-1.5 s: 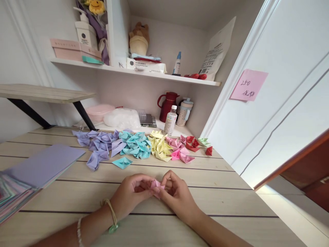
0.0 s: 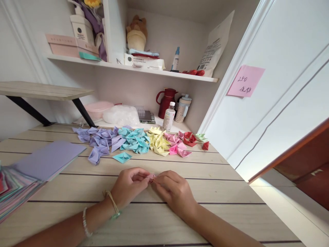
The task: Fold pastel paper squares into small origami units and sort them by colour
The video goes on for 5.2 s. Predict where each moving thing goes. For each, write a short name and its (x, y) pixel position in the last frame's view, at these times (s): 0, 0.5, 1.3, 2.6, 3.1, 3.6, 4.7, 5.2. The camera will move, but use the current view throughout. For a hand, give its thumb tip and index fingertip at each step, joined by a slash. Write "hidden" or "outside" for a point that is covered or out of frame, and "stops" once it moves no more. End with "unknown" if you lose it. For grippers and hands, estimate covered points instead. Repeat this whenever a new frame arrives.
pink origami unit: (151, 177) (151, 177) (150, 179) (151, 169) (183, 135) hidden hidden hidden
light blue paper square: hidden hidden hidden outside outside outside (152, 172) (151, 164)
left hand: (153, 179)/(153, 177) (154, 180)/(153, 176) (149, 175)/(149, 171) (147, 167)/(146, 160) (148, 172)/(146, 162) (148, 174)/(150, 168) (141, 164)/(140, 152) (137, 168)/(137, 161)
right hand: (158, 185)/(152, 183) (158, 185)/(152, 185) (160, 180)/(158, 182) (160, 177)/(157, 171) (185, 139)/(186, 134) (59, 188)/(54, 172) (158, 164)/(161, 166) (161, 173)/(156, 157)

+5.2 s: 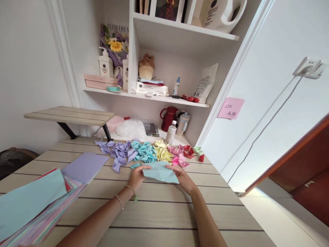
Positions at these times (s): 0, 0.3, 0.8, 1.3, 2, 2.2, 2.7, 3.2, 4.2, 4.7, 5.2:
light blue paper square: (160, 172) (160, 168) (154, 163) (152, 164) (152, 161) (152, 160) (153, 164) (148, 162) (156, 165) (154, 166) (157, 165)
left hand: (152, 175)/(152, 170) (156, 178)/(153, 170) (146, 165)/(140, 164) (150, 169)/(150, 166) (153, 171)/(152, 172) (152, 170)/(150, 169) (154, 171)/(143, 157) (152, 168)/(150, 167) (153, 171)/(153, 166) (153, 171)/(151, 162) (155, 173)/(151, 163)
right hand: (169, 180)/(165, 167) (167, 177)/(164, 170) (168, 167)/(164, 161) (156, 177)/(154, 170) (160, 174)/(159, 171) (161, 171)/(161, 172) (159, 173)/(161, 164) (170, 164)/(164, 165) (159, 176)/(163, 160) (157, 179)/(156, 172) (159, 175)/(160, 165)

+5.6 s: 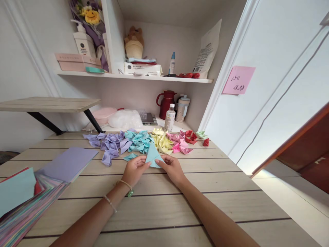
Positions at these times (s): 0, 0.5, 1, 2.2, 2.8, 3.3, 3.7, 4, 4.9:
light blue paper square: (153, 156) (153, 157) (154, 158) (158, 164) (158, 163) (155, 169) (154, 170) (153, 167) (156, 163)
left hand: (152, 164)/(151, 159) (153, 166)/(152, 165) (150, 160)/(146, 167) (152, 163)/(151, 170) (152, 164)/(151, 169) (149, 160)/(152, 163) (150, 161)/(149, 159) (150, 162)/(146, 156) (151, 164)/(149, 161)
right hand: (157, 162)/(157, 162) (158, 162)/(159, 152) (162, 157)/(160, 164) (162, 157)/(161, 163) (163, 157)/(164, 163) (159, 164)/(157, 160) (157, 170)/(156, 165) (157, 168)/(155, 162) (162, 158)/(160, 158)

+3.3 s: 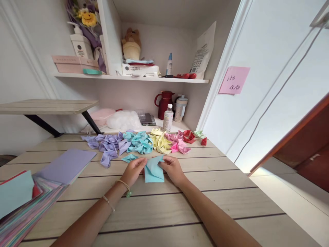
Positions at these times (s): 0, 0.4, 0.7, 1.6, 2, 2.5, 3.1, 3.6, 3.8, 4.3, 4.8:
light blue paper square: (154, 169) (152, 171) (151, 167) (154, 163) (153, 162) (155, 163) (152, 159) (151, 161) (150, 162) (148, 163) (152, 159)
left hand: (148, 160)/(150, 164) (148, 161)/(147, 159) (148, 162)/(144, 157) (149, 165)/(148, 161) (147, 162)/(146, 159) (150, 165)/(146, 157) (148, 162)/(144, 155) (146, 160)/(145, 157) (148, 162)/(147, 160) (145, 161)/(144, 157) (143, 158)/(143, 158)
right hand: (158, 164)/(155, 161) (156, 170)/(155, 166) (155, 168)/(153, 162) (160, 158)/(159, 158) (161, 156)/(160, 159) (162, 156)/(162, 154) (161, 157)/(162, 152) (159, 160)/(161, 159) (159, 161)/(161, 159) (160, 162)/(157, 159) (164, 157)/(162, 157)

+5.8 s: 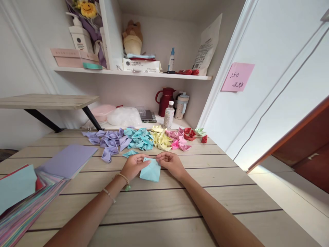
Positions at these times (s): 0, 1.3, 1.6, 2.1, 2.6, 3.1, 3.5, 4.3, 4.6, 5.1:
light blue paper square: (151, 169) (153, 154) (152, 153) (152, 157) (149, 161) (149, 159) (149, 159) (153, 163) (151, 166) (150, 162)
left hand: (152, 163)/(151, 159) (149, 157)/(148, 156) (148, 157)/(147, 156) (151, 161)/(149, 154) (149, 157)/(148, 155) stops
right hand: (158, 162)/(157, 159) (158, 159)/(156, 158) (160, 156)/(159, 157) (158, 157)/(158, 156) (157, 159)/(155, 154) (155, 163)/(154, 154) (155, 163)/(154, 155) stops

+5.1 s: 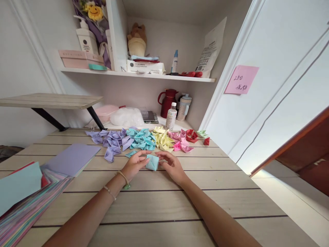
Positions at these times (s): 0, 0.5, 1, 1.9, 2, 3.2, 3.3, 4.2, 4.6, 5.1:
light blue paper square: (152, 163) (151, 163) (153, 158) (153, 159) (153, 160) (153, 168) (153, 167) (156, 154) (155, 157) (155, 159)
left hand: (151, 160)/(152, 153) (151, 158)/(150, 157) (153, 163)/(152, 158) (150, 158)/(149, 160) (150, 158)/(150, 160) (154, 162)/(154, 158) (153, 161)/(153, 160) (154, 161)/(153, 160) (152, 159)/(151, 159) (155, 164)/(153, 162)
right hand: (160, 163)/(156, 155) (154, 168)/(155, 153) (158, 161)/(155, 155) (160, 162)/(159, 158) (160, 160)/(159, 158) (156, 163)/(157, 161) (157, 163)/(156, 159) (160, 159)/(159, 158) stops

